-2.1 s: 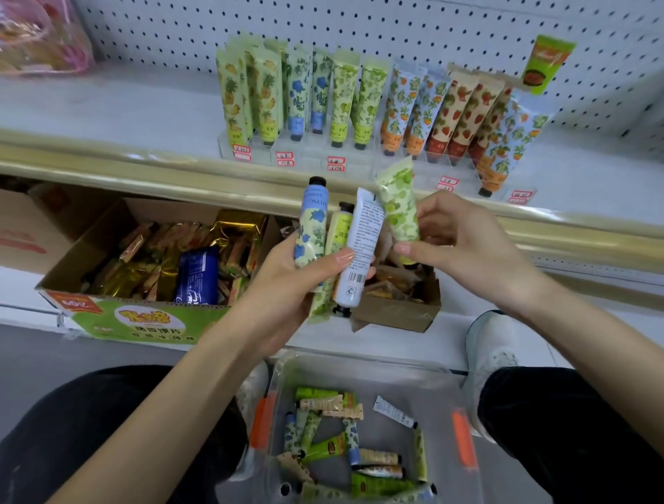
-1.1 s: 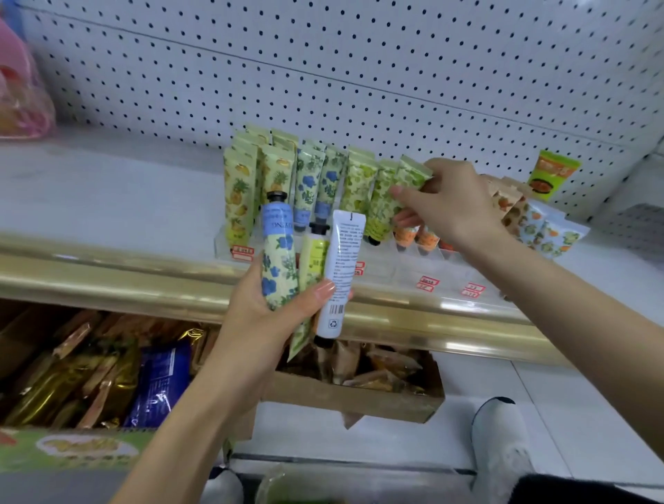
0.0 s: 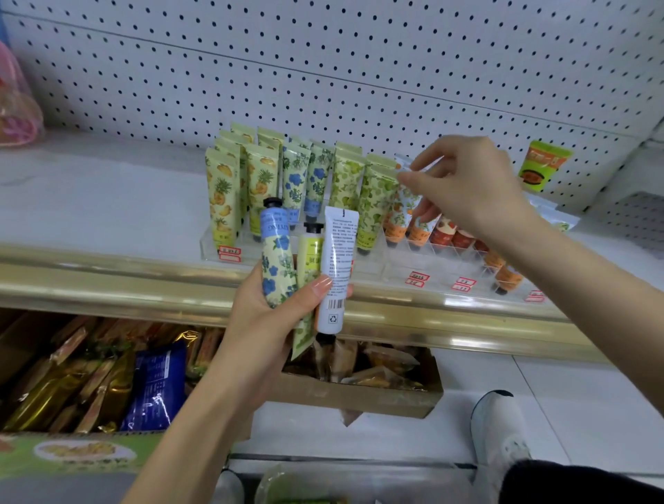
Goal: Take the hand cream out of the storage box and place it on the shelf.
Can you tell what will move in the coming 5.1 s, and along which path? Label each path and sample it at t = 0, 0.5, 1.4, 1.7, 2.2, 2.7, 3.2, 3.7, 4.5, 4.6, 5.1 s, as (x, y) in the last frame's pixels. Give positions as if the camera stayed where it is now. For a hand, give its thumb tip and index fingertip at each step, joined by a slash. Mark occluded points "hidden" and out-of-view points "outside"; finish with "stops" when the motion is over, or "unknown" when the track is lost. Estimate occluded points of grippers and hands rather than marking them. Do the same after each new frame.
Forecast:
light blue orange-print hand cream tube: (336, 273) (429, 303) (454, 293) (467, 247) (455, 207) (436, 218) (438, 220) (439, 221) (416, 235) stops
green leaf-print hand cream tube: (307, 276) (397, 294) (404, 312) (384, 286) (360, 281) (362, 286) (377, 287) (378, 286) (390, 295) (395, 298) (441, 258)
blue floral hand cream tube: (277, 258) (367, 280) (380, 286) (356, 267) (329, 257) (325, 256) (340, 259) (342, 257) (355, 266) (359, 268) (334, 263)
left hand: (326, 287)/(325, 250) (423, 316)/(407, 277) (431, 337)/(415, 287) (413, 302)/(390, 262) (376, 279)/(370, 256) (374, 277)/(362, 252) (386, 279)/(376, 256) (388, 273)/(377, 253) (402, 280)/(393, 266) (405, 285)/(398, 270) (372, 279)/(372, 264)
right hand: (399, 170)/(411, 173) (400, 260)/(410, 263) (453, 265)/(449, 240) (486, 228)/(482, 213) (463, 184)/(476, 181) (439, 199)/(450, 186) (441, 200)/(451, 186) (446, 197)/(453, 180) (414, 231)/(416, 245) (399, 245)/(403, 263) (414, 197)/(403, 227)

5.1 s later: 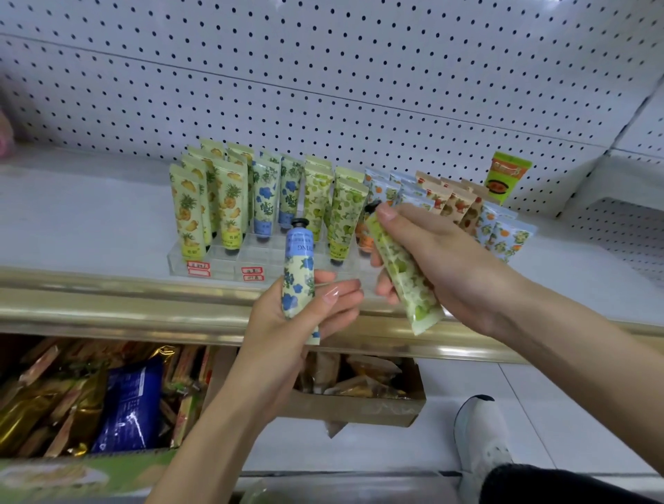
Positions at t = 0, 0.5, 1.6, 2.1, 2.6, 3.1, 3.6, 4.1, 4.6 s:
green leaf-print hand cream tube: (403, 269) (377, 310) (313, 203) (301, 209) (304, 218) stops
blue floral hand cream tube: (299, 276) (290, 281) (244, 281) (243, 281) (234, 279) (251, 284) (254, 283) (261, 285) (264, 284)
left hand: (335, 291)/(338, 276) (324, 290)/(328, 292) (232, 257)/(277, 261) (237, 261)/(269, 256) (227, 260)/(260, 255) (246, 263)/(278, 260) (252, 269)/(279, 264) (257, 271)/(282, 258) (260, 272)/(284, 258)
right hand: (374, 211)/(366, 239) (364, 328)/(351, 308) (330, 174)/(343, 181) (316, 182)/(334, 191) (318, 185)/(333, 186) (323, 185)/(331, 181) (327, 178)/(330, 180) (330, 177)/(333, 189) (329, 176)/(333, 190)

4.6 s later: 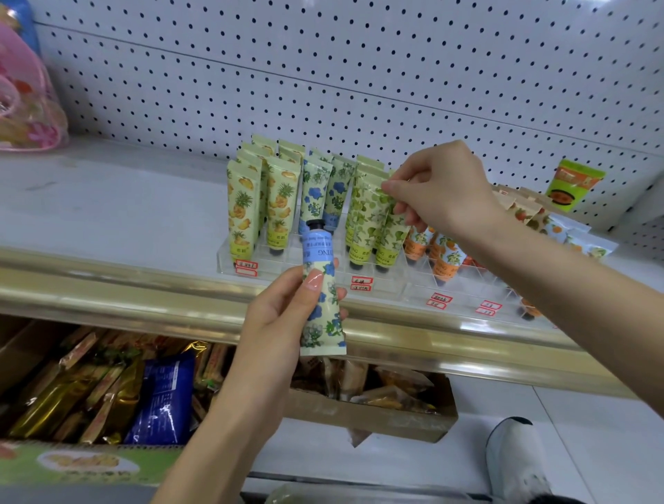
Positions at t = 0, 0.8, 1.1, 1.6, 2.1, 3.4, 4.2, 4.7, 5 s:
blue floral hand cream tube: (321, 290) (336, 285) (332, 273) (358, 244) (354, 185) (338, 205) (338, 206) (340, 213) (340, 213)
left hand: (319, 277)/(339, 263) (340, 282)/(340, 261) (337, 278)/(319, 260) (342, 282)/(343, 264) (336, 282)/(326, 263) (333, 283)/(329, 273) (335, 280)/(329, 270) (401, 402)/(375, 329) outside/(342, 465)
right hand: (386, 179)/(390, 194) (395, 171)/(391, 173) (365, 275)/(371, 268) (394, 221)/(398, 229) (355, 134)/(374, 145) (346, 163)/(353, 170) (347, 159)/(345, 163) (436, 360)/(406, 249) outside/(420, 418)

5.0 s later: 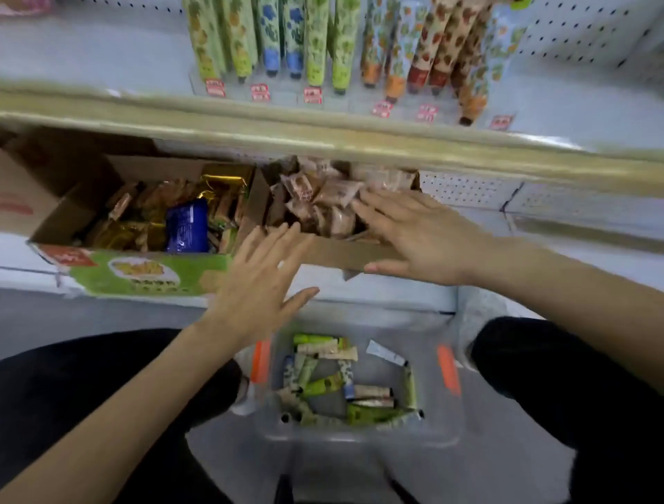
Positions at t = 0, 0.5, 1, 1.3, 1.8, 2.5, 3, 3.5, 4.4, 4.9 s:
clear storage box with orange handles: (358, 376) (358, 376) (357, 367) (356, 363) (357, 367) (366, 387) (373, 398) stops
large lime green hand cream tube: (373, 415) (373, 415) (373, 415) (373, 415) (366, 418) (371, 437) (349, 415) (328, 379) (310, 376) (295, 372)
light blue orange-print hand cream tube: (373, 402) (373, 402) (373, 402) (373, 402) (364, 409) (366, 426) (357, 402) (342, 371) (327, 372) (314, 366)
beige strawberry-print hand cream tube: (371, 392) (371, 392) (371, 392) (371, 392) (366, 399) (365, 415) (363, 392) (351, 367) (348, 359) (340, 370)
left hand: (317, 285)/(305, 239) (292, 373)/(263, 333) (293, 370)/(258, 347) (292, 369)/(257, 350) (294, 372)/(258, 351) (288, 364)/(279, 363) (289, 390)/(271, 389) (326, 377)/(335, 393) (329, 386)/(334, 384) (317, 383)/(318, 375)
right hand: (361, 261)/(353, 190) (365, 406)/(374, 374) (372, 422)/(375, 397) (365, 414)/(371, 392) (367, 421)/(375, 416) (368, 445)/(373, 435) (347, 416)/(358, 413) (330, 373)/(326, 376) (330, 358)/(315, 369) (345, 359)/(322, 373)

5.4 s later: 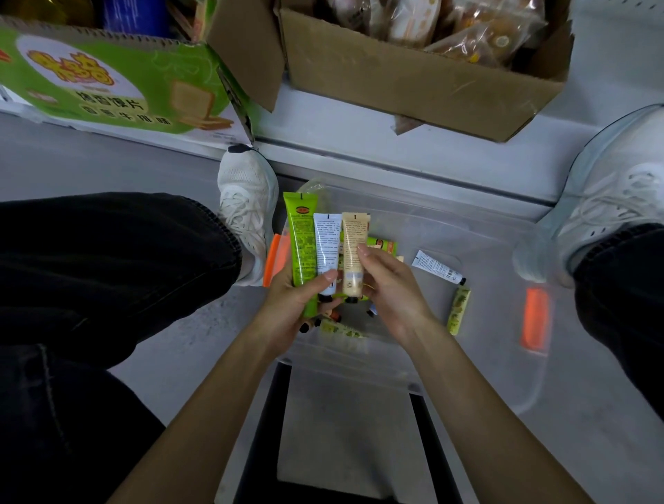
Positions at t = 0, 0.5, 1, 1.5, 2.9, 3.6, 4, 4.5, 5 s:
large lime green hand cream tube: (303, 253) (304, 259) (313, 259) (278, 240) outside hidden hidden hidden hidden
light blue orange-print hand cream tube: (328, 253) (322, 254) (346, 241) (315, 229) outside hidden hidden hidden hidden
beige strawberry-print hand cream tube: (355, 256) (339, 261) (331, 266) (299, 249) outside hidden hidden hidden hidden
left hand: (335, 273)/(334, 249) (336, 283)/(332, 258) (343, 281)/(343, 261) (310, 263)/(311, 248) (345, 11)/outside unknown
right hand: (357, 248)/(344, 250) (341, 258)/(339, 257) (333, 260)/(342, 261) (375, 292)/(373, 293) (479, 87)/(441, 79) unknown

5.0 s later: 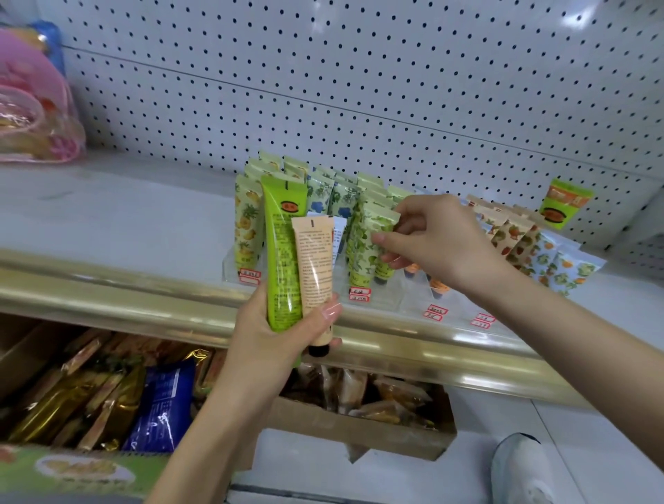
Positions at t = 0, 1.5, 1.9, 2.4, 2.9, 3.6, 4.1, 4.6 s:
large lime green hand cream tube: (283, 258) (398, 322) (411, 311) (419, 308) (407, 307) (406, 310) (410, 311) (412, 316)
light blue orange-print hand cream tube: (337, 237) (433, 313) (447, 320) (456, 321) (452, 320) (448, 321) (455, 320) (463, 334)
beige strawberry-print hand cream tube: (315, 283) (523, 355) (553, 352) outside (562, 250) (543, 259) (556, 257) (556, 257)
left hand: (339, 313)/(326, 270) (459, 373)/(452, 336) (480, 390)/(456, 333) (458, 347)/(453, 324) (452, 351)/(442, 329) (449, 351)/(441, 329) (453, 353)/(442, 329) (454, 368)/(445, 344)
right hand: (371, 233)/(386, 226) (454, 282)/(464, 303) (494, 308)/(498, 314) (607, 208)/(619, 213) (522, 206)/(540, 218) (511, 227)/(529, 236) (528, 208)/(536, 216) (466, 296)/(482, 318)

